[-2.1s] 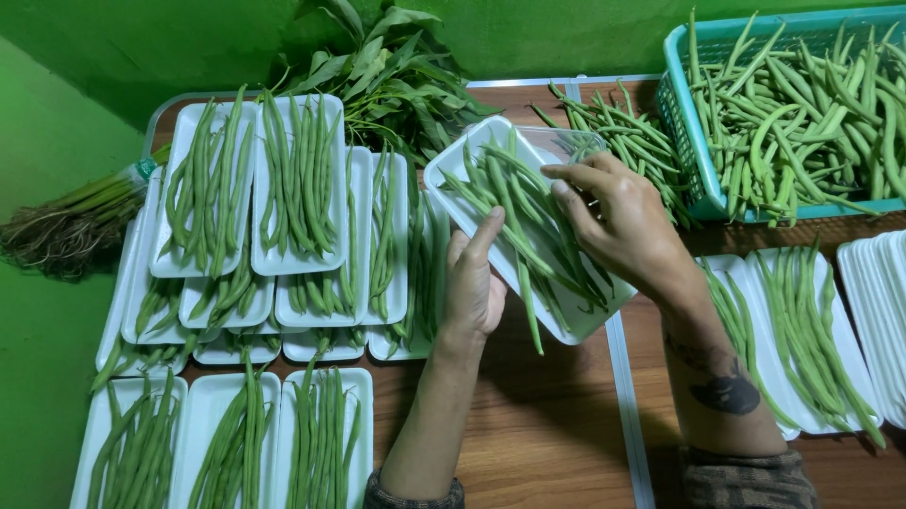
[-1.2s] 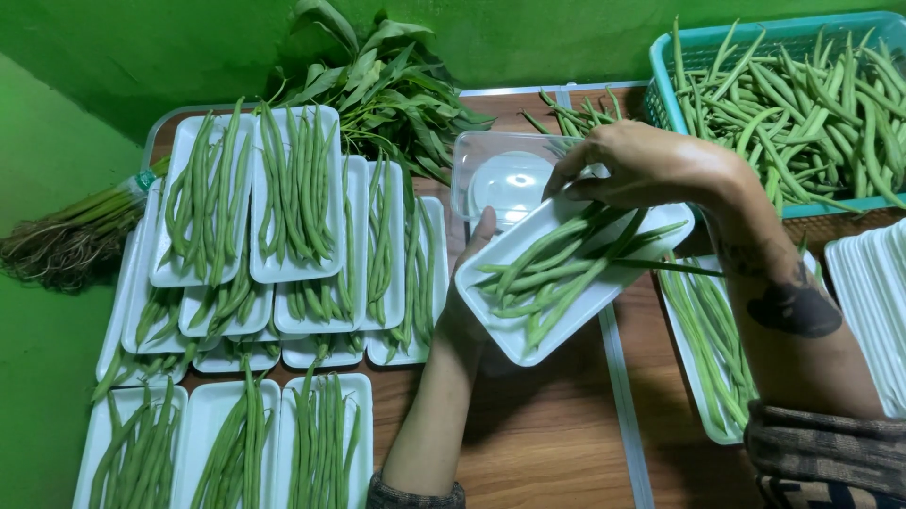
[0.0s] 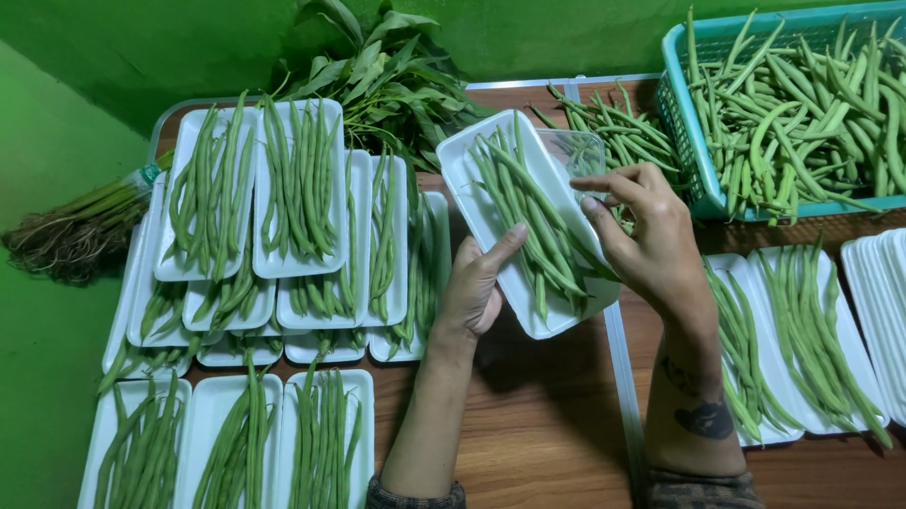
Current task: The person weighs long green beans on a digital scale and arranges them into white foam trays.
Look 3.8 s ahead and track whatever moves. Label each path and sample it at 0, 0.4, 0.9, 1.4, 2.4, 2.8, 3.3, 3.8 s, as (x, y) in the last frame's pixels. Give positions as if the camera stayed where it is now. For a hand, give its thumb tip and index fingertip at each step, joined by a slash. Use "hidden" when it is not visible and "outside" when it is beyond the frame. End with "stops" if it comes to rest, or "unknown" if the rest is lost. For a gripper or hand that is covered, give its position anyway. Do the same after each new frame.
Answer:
left hand: (528, 223)/(524, 217) (531, 223)/(517, 222) (527, 210)/(524, 215) (539, 225)/(542, 220) (530, 214)/(537, 212) (497, 207)/(520, 201) (499, 212)/(528, 209) (527, 212)/(533, 210)
right hand: (587, 207)/(575, 185) (558, 253)/(550, 219) (568, 239)/(562, 205) (545, 239)/(547, 225) (543, 217)/(548, 187) (545, 227)/(539, 197) (526, 238)/(524, 218) (555, 229)/(554, 211)

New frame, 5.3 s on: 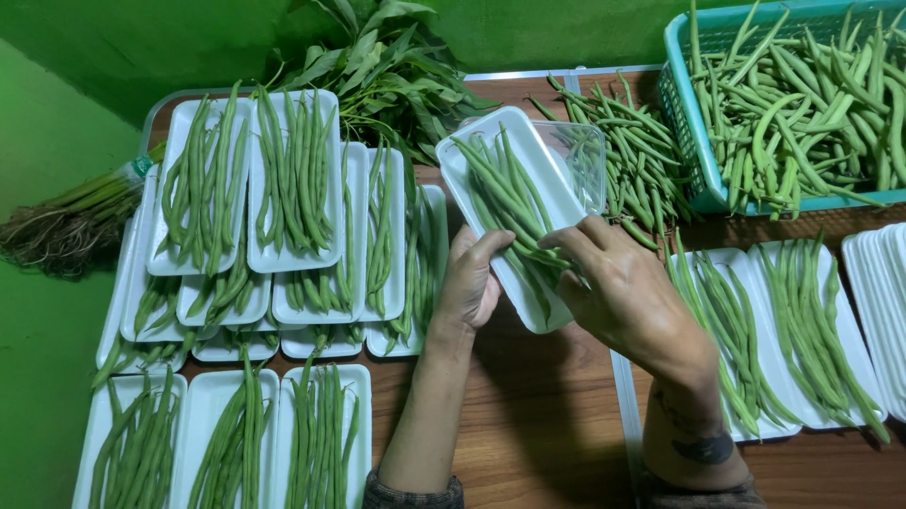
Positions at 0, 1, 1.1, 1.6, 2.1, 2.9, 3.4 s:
white foam tray of green beans: (520, 219) (521, 220) (525, 223) (528, 223) (534, 227) (540, 227) (599, 268)
left hand: (512, 233)/(507, 213) (503, 218)/(508, 201) (509, 215)/(513, 201) (500, 211)/(505, 199) (495, 215)/(502, 202) (504, 224)/(501, 193) (556, 252)/(559, 269)
right hand: (571, 278)/(546, 249) (556, 256)/(545, 230) (560, 244)/(553, 219) (560, 242)/(556, 215) (581, 223)/(581, 209) (579, 227)/(588, 170) (639, 266)/(643, 213)

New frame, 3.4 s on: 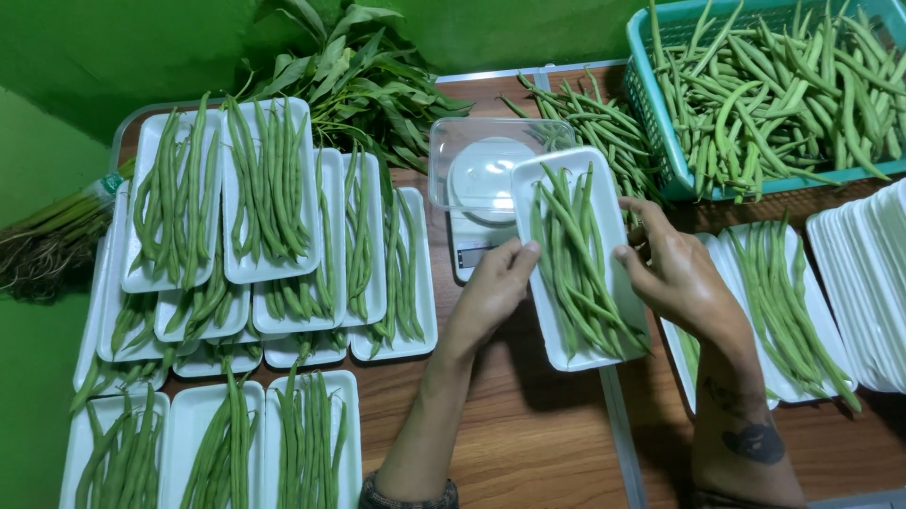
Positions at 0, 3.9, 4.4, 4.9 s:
white foam tray of green beans: (580, 259) (645, 362) (645, 362) (655, 359)
white foam tray of green beans: (786, 311) (786, 311) (796, 316) (817, 311)
stack of empty white foam trays: (868, 283) hidden (886, 271) (886, 271)
left hand: (538, 246)/(542, 262) (597, 345)/(595, 353) (598, 347)/(596, 353) (605, 340)/(603, 341)

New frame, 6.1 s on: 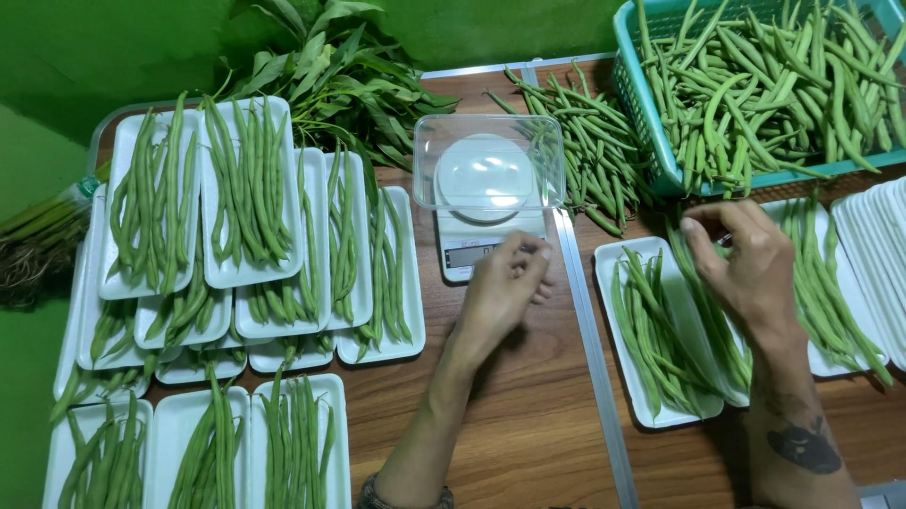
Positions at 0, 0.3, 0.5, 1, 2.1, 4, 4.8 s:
curved green bean: (718, 102) (718, 102) (717, 100) (701, 73) (477, 173) (485, 181) (485, 181)
left hand: (545, 255)/(545, 254) (485, 224)/(457, 184) (472, 213)/(452, 203) (480, 215)/(443, 178) (442, 201)/(387, 168) (457, 211)/(440, 179) (459, 210)/(446, 181)
right hand: (690, 226)/(697, 218) (709, 142)/(734, 120) (704, 140)/(726, 138) (759, 108)/(758, 103) (526, 175)/(525, 154) (703, 121)/(783, 107) (710, 124)/(718, 105)

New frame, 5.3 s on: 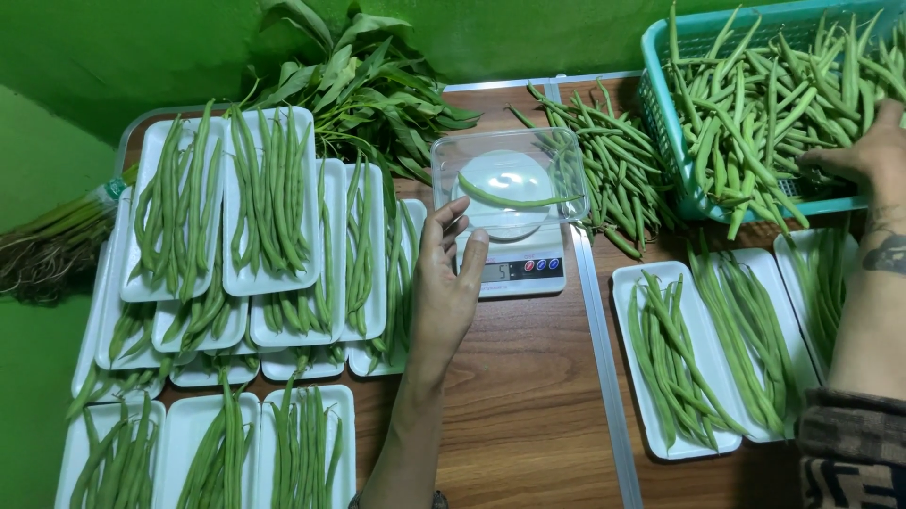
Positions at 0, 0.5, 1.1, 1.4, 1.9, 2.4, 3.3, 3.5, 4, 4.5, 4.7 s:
long green bean: hidden hidden (777, 135) (802, 143) (881, 82) (479, 268) (481, 271) (485, 277) (511, 291) (586, 214) (624, 206)
left hand: (481, 233)/(468, 201) (495, 234)/(489, 205) (498, 234)/(495, 206) (502, 234)/(499, 205) (505, 233)/(504, 205) (475, 222)/(484, 200) (488, 225)/(500, 194) (501, 230)/(500, 188) (527, 241)/(555, 219) (552, 274)/(580, 268) (530, 271)/(545, 263)
right hand: (803, 155)/(885, 105) (861, 107)/(874, 69) (730, 182)/(763, 136) (774, 181)/(809, 152) (875, 106)/(900, 71) (592, 296)/(566, 250) (806, 125)/(801, 109) (814, 128)/(793, 90) (644, 236)/(625, 150) (657, 148)/(643, 152) (755, 118)/(734, 138)

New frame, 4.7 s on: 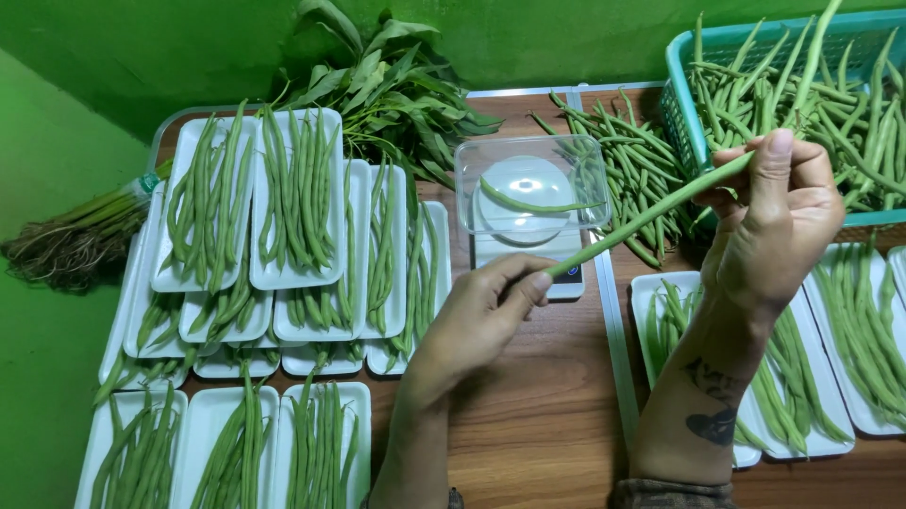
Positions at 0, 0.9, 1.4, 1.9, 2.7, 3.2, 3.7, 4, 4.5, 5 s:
long green bean: hidden (513, 210) (571, 177) (580, 191) stops
long green bean: hidden hidden hidden hidden (791, 131) (594, 231) (676, 226) (551, 236) (559, 175) (569, 209)
left hand: (543, 279)/(557, 272) (508, 229)/(510, 214) (483, 220)/(488, 207) (487, 225)/(490, 206) (491, 221)/(497, 196) (560, 258)/(580, 251) (529, 263)/(537, 247) (457, 219)/(451, 220) (468, 214)/(437, 178) (481, 222)/(463, 185)
right hand: (774, 135)/(752, 154) (597, 234)/(582, 227) (611, 192)/(607, 193) (717, 213)/(743, 176) (820, 159)/(881, 147) (588, 225)/(612, 210) (747, 165)/(787, 164) (598, 277)/(593, 307) (568, 187)/(567, 178) (719, 173)/(739, 133)

